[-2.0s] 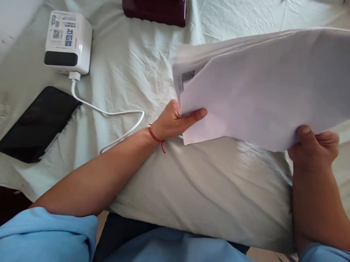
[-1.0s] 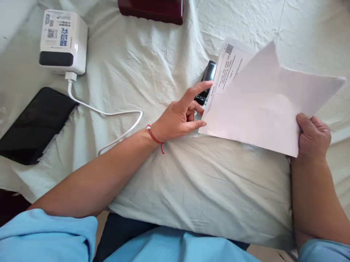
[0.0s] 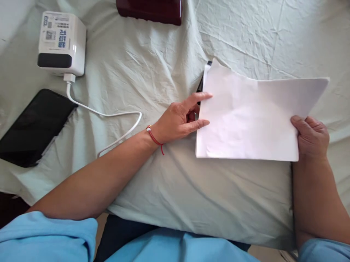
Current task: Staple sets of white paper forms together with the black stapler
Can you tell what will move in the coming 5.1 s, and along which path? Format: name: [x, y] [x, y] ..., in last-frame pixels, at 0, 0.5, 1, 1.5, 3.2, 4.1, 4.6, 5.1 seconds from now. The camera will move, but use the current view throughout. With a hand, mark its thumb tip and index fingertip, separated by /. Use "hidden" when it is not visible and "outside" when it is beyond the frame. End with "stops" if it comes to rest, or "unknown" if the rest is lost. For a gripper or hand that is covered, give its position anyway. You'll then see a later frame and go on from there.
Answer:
stack of white paper forms: [254, 119] [245, 136] [241, 142] [247, 140] [236, 167] [233, 175] [236, 173] [238, 155]
left hand: [209, 126]/[212, 102] [194, 108]/[200, 87] [193, 112]/[202, 93] [195, 108]/[203, 84] [208, 129]/[221, 115] [207, 122]/[216, 121] [209, 133]/[225, 127] [201, 133]/[192, 140]
right hand: [286, 118]/[288, 116] [273, 125]/[277, 124] [270, 125]/[274, 122] [280, 126]/[284, 121] unknown

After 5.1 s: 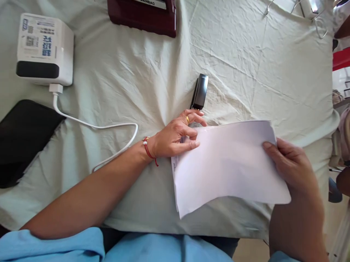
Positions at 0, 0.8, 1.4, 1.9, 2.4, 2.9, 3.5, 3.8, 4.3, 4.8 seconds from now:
stack of white paper forms: [229, 162] [227, 155] [227, 151] [222, 152] [225, 149] [226, 150] [230, 152] [225, 150] [239, 127] [243, 127]
left hand: [195, 143]/[187, 149] [191, 121]/[194, 122] [185, 117]/[184, 100] [182, 114]/[181, 113] [187, 113]/[193, 94] [183, 115]/[196, 99] [193, 125]/[190, 121] [198, 121]/[181, 125] [199, 128]/[191, 130] [200, 132]/[181, 135]
right hand: [259, 141]/[258, 148] [267, 143]/[265, 146] [264, 142]/[267, 141] [257, 143]/[260, 139] [260, 143]/[263, 138] [259, 142]/[259, 144] [268, 147]/[270, 149] [260, 144]/[262, 145] [275, 140]/[274, 142] [276, 139]/[273, 141]

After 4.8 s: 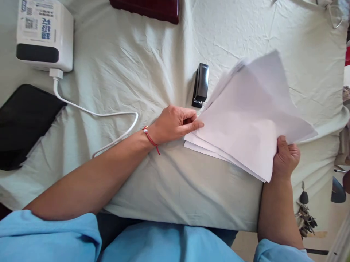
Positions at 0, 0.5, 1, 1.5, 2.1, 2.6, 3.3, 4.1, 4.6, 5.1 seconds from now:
stack of white paper forms: [246, 120] [246, 124] [238, 123] [226, 134] [223, 151] [227, 155] [236, 147] [227, 143] [229, 146] [225, 140]
left hand: [201, 124]/[182, 126] [204, 118]/[180, 123] [201, 119]/[188, 121] [195, 106]/[195, 93] [191, 108]/[188, 114] [186, 121]/[189, 123] [196, 116]/[201, 120] [192, 112]/[200, 103] [190, 110]/[194, 111] [184, 103]/[186, 98]
right hand: [280, 133]/[277, 136] [281, 132]/[276, 136] [275, 134]/[273, 137] [265, 139]/[264, 146] [260, 142]/[262, 148] [262, 140]/[264, 140] [275, 138]/[276, 138] [268, 138]/[268, 138] [269, 140]/[270, 140] [264, 139]/[276, 127]

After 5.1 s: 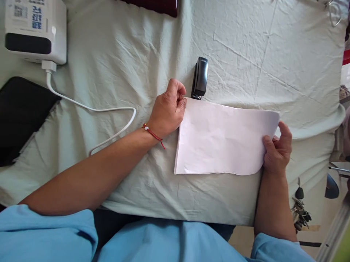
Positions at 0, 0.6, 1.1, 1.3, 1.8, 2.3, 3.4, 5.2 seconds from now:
stack of white paper forms: [223, 138] [221, 136] [229, 133] [229, 134] [226, 141] [231, 139] [236, 126] [225, 134]
left hand: [182, 99]/[184, 95] [181, 97]/[180, 94] [184, 99]/[194, 83] [184, 99]/[199, 86] [187, 98]/[195, 80] [192, 111]/[190, 109] [199, 113]/[186, 114] [194, 94]/[184, 93]
right hand: [262, 137]/[273, 125] [259, 136]/[259, 134] [264, 136]/[265, 133] [264, 136]/[265, 134] [262, 139]/[264, 141] [268, 140]/[270, 143] [273, 131]/[271, 133] [260, 138]/[261, 137]

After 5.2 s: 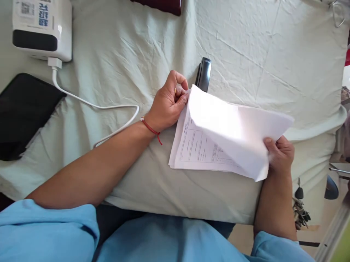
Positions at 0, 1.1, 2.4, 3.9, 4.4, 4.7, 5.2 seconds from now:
stack of white paper forms: [227, 133] [224, 138] [228, 134] [223, 134] [219, 139] [218, 140] [219, 143]
left hand: [197, 93]/[188, 92] [195, 96]/[185, 106] [197, 105]/[184, 109] [204, 101]/[194, 101] [199, 107]/[202, 93] [199, 105]/[203, 91] [202, 109]/[204, 102]
right hand: [262, 138]/[263, 137] [260, 138]/[261, 139] [269, 131]/[265, 136] [257, 142]/[261, 146] unknown

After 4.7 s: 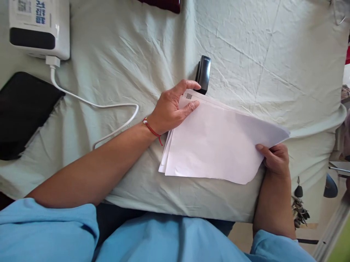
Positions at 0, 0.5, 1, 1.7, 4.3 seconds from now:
stack of white paper forms: [218, 139] [218, 142] [219, 147] [230, 129] [264, 128]
left hand: [198, 103]/[202, 90] [202, 108]/[204, 101] [202, 110]/[203, 108] [204, 112]/[201, 83] [207, 127]/[216, 104]

